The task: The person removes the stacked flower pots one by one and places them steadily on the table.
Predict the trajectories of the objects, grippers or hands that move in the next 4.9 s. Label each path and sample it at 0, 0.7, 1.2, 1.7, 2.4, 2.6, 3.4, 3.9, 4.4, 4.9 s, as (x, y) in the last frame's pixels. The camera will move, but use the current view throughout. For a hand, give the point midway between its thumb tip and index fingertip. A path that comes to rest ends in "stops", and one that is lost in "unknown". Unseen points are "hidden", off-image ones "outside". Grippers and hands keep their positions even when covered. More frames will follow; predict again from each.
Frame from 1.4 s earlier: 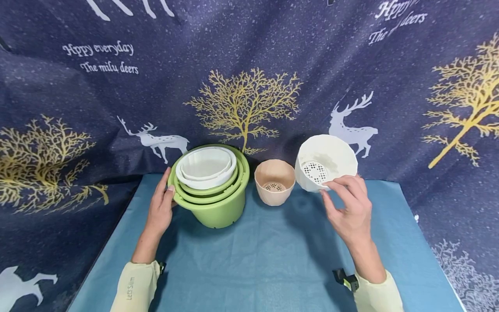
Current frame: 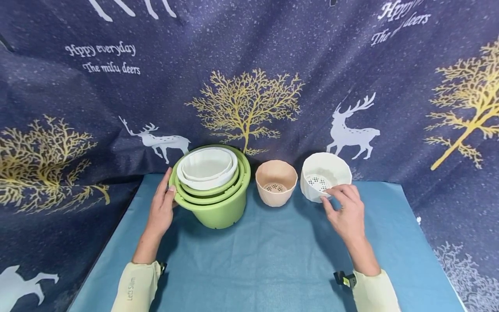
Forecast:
right hand: (324, 195) (321, 197) (320, 198) (319, 197) (317, 196) (317, 195) (311, 189) (307, 185) (301, 180) (294, 176)

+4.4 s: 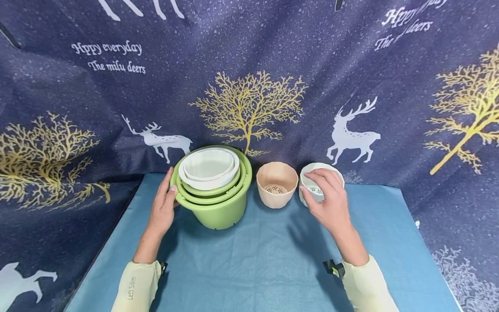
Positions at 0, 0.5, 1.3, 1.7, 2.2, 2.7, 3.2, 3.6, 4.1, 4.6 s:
right hand: (303, 181) (297, 177) (283, 175) (274, 175) (263, 174) (250, 176) (239, 178) (230, 178) (222, 178) (215, 182)

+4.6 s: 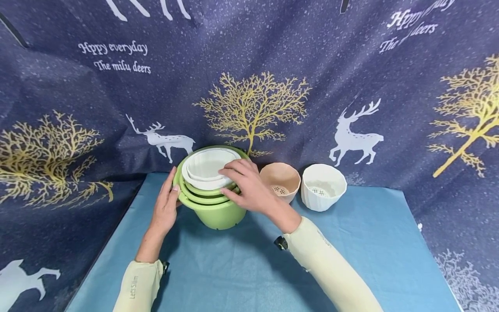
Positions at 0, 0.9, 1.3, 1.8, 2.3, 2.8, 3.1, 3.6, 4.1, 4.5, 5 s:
right hand: (218, 182) (214, 183) (215, 183) (217, 185) (217, 185) (219, 185) (220, 185) (217, 183) (218, 180) (219, 176) (219, 170)

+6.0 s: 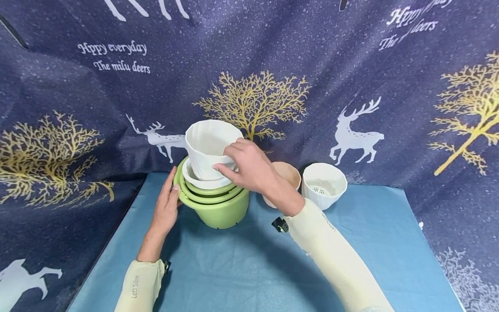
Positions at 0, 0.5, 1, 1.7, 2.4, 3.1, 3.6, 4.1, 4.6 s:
larger white faceted flower pot: (214, 150) (217, 146) (222, 141) (235, 138) (252, 139) (271, 140) (284, 142) (297, 146) (311, 149)
right hand: (219, 165) (223, 161) (227, 158) (241, 158) (258, 163) (278, 165) (290, 167) (300, 172) (313, 177)

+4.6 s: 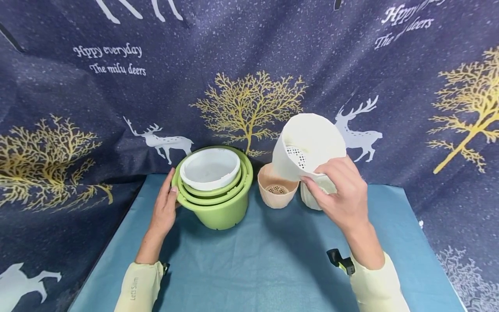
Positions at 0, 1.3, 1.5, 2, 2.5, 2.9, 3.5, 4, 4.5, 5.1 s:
larger white faceted flower pot: (308, 149) (344, 161) (349, 163) (361, 166) (376, 169) (385, 171) (386, 175) (380, 179) (374, 184) (370, 189)
right hand: (310, 177) (342, 188) (346, 189) (356, 190) (371, 192) (379, 192) (380, 192) (375, 194) (370, 196) (366, 199)

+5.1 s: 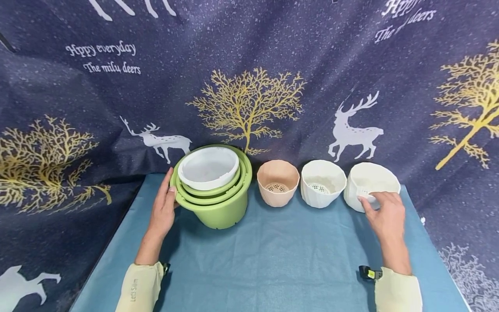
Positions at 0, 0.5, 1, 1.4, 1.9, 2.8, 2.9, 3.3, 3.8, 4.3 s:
right hand: (367, 197) (365, 197) (364, 198) (364, 197) (363, 196) (364, 189) (361, 189) (352, 186) (341, 182) (328, 178)

